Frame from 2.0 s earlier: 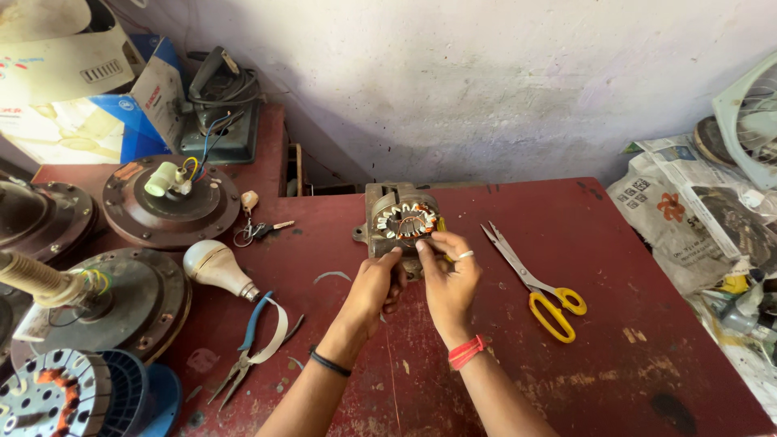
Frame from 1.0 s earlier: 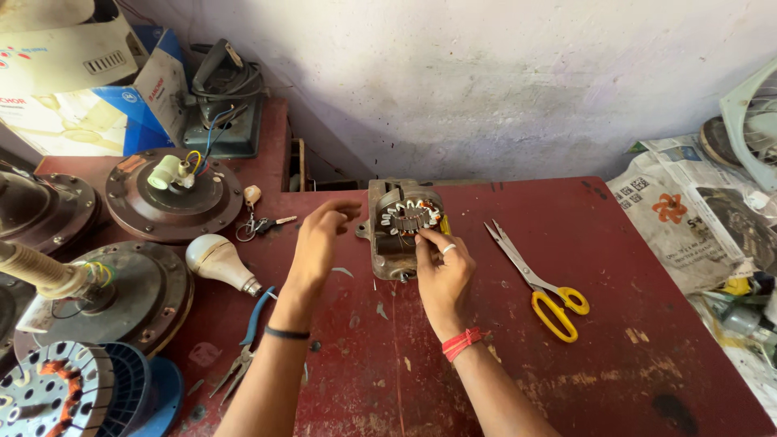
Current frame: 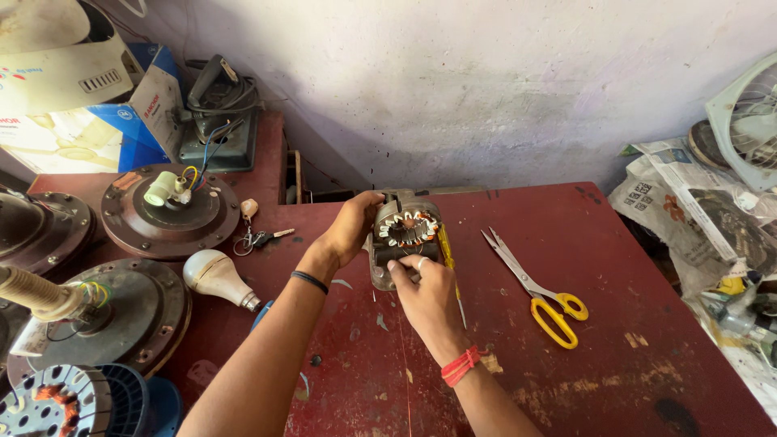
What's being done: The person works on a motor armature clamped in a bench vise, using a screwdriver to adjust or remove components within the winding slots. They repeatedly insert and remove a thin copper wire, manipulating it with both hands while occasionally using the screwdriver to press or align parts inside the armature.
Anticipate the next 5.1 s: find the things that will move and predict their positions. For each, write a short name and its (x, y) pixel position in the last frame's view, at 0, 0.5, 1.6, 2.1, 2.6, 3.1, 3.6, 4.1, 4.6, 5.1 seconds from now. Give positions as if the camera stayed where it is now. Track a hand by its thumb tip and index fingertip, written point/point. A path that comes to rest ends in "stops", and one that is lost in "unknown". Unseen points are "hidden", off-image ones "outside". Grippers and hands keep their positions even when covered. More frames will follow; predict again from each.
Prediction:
thin copper wire: (402, 346) (421, 346) (410, 333) (414, 337) (413, 338) (411, 338) (394, 349) (397, 304) (391, 304) (392, 308)
left hand: (379, 194)/(393, 214) (375, 204)/(391, 216) (406, 245)/(399, 228) (406, 248)/(404, 224) (409, 252)/(409, 225) (409, 252)/(403, 213) (411, 250)/(403, 219) (414, 256)/(404, 222) (413, 252)/(406, 224) (414, 252)/(408, 227)
right hand: (393, 263)/(396, 264) (403, 258)/(403, 260) (417, 245)/(422, 238) (412, 248)/(415, 239) (415, 247)/(418, 240) (418, 249)/(423, 243) (391, 290)/(389, 284) (396, 310)/(396, 306) (391, 313)/(390, 308) (397, 324)/(395, 319)

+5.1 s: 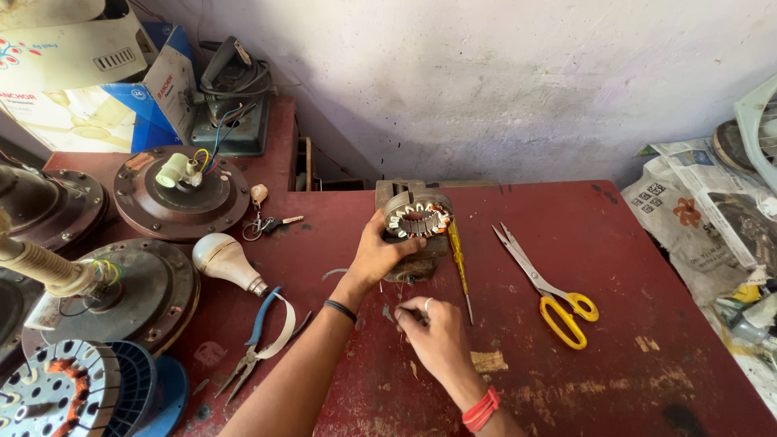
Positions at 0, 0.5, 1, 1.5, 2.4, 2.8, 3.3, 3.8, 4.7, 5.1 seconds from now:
thin copper wire: (398, 300) hidden hidden hidden hidden hidden hidden hidden hidden (425, 367)
right hand: (404, 316)/(401, 311) (428, 231)/(437, 215) (428, 234)/(434, 214) (427, 235)/(433, 218) (426, 237)/(434, 203) (426, 238)/(432, 208) (428, 239)/(436, 210) (390, 332)/(398, 319) (450, 396)/(411, 349) (449, 297)/(445, 289)

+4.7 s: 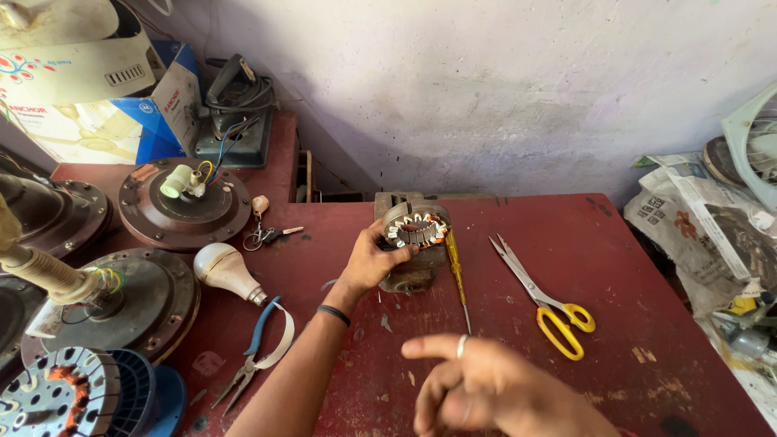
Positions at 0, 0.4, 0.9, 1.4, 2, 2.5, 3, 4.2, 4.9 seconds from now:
thin copper wire: hidden (424, 375) (431, 372) (400, 348) (418, 345) (422, 351) (421, 350) (435, 355) (437, 357)
left hand: (416, 252)/(416, 233) (416, 249)/(412, 228) (412, 295)/(412, 325) (399, 261)/(411, 269) (407, 246)/(416, 262) (401, 239)/(413, 250) (403, 237)/(414, 253) (415, 250)/(415, 269) (415, 256)/(405, 247)
right hand: (449, 401)/(410, 356) (448, 305)/(444, 297) (412, 272)/(409, 250) (421, 256)/(419, 247) (436, 252)/(457, 219) (434, 243)/(422, 211) (433, 245)/(424, 222) (424, 245)/(420, 229) (426, 248)/(423, 218)

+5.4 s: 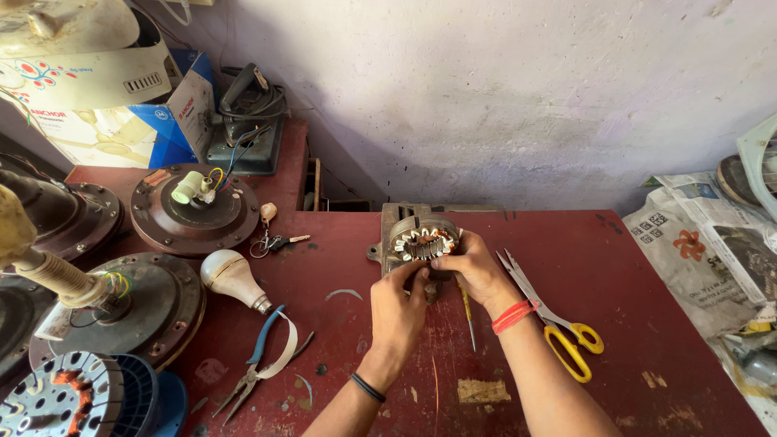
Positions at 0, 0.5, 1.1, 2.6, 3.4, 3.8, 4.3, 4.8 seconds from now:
yellow-handled screwdriver: (465, 299) (465, 299) (465, 299) (465, 299) (473, 288) (555, 328) (475, 325) (450, 294)
thin copper wire: (435, 370) (435, 370) (452, 375) (430, 356) stops
left hand: (425, 270)/(423, 262) (419, 271)/(412, 263) (421, 286)/(421, 286) (427, 263)/(415, 226) (425, 263)/(422, 235) (427, 262)/(418, 228) stops
right hand: (435, 262)/(430, 240) (431, 262)/(429, 245) (428, 266)/(426, 246) (454, 277)/(459, 254) (474, 325)/(475, 321) (477, 301)/(480, 295) (439, 287)/(441, 277) (436, 274)/(438, 264)

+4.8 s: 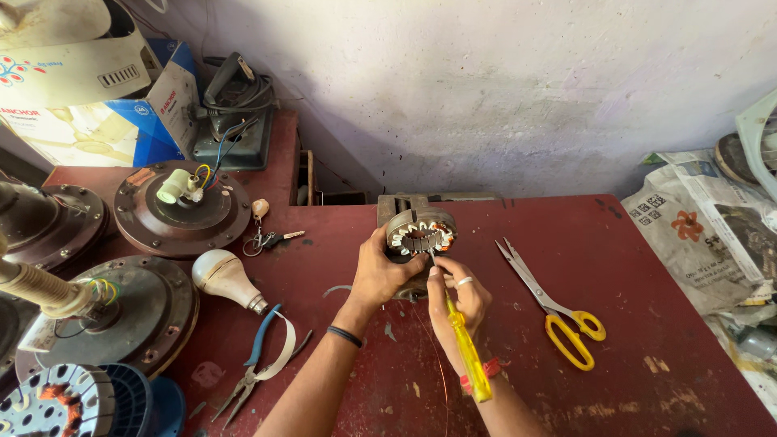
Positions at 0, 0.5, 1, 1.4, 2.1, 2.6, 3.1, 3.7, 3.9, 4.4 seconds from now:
yellow-handled screwdriver: (461, 328) (450, 321) (454, 318) (458, 335) (464, 331) (441, 337) (433, 336) (435, 332) (437, 330) (462, 339)
left hand: (426, 258)/(413, 223) (425, 256)/(412, 222) (425, 259)/(412, 222) (424, 259)/(412, 223) (419, 262)/(414, 227) (414, 263)/(411, 228) (410, 261)/(409, 226) (412, 261)/(411, 236) (412, 263)/(415, 243) (420, 258)/(423, 237)
right hand: (434, 270)/(436, 260) (432, 262)/(434, 257) (432, 262)/(433, 256) (436, 277)/(437, 268) (426, 279)/(427, 266) (417, 277)/(421, 265) (414, 277)/(419, 265) (416, 275)/(421, 264) (417, 275)/(422, 263) (429, 281)/(431, 269)

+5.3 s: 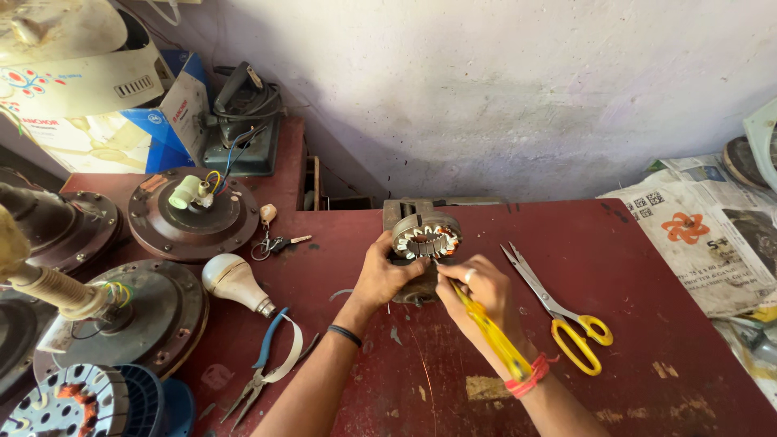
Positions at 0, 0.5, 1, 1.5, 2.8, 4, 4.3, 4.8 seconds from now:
yellow-handled screwdriver: (483, 322) (476, 340) (463, 343) (465, 333) (458, 326) (484, 351) (477, 326) (450, 330)
right hand: (440, 281)/(440, 270) (444, 284)/(446, 271) (438, 284)/(440, 273) (437, 276)/(439, 267) (434, 272)/(435, 262) (445, 300)/(444, 284) (436, 284)/(434, 275) (424, 277)/(427, 267)

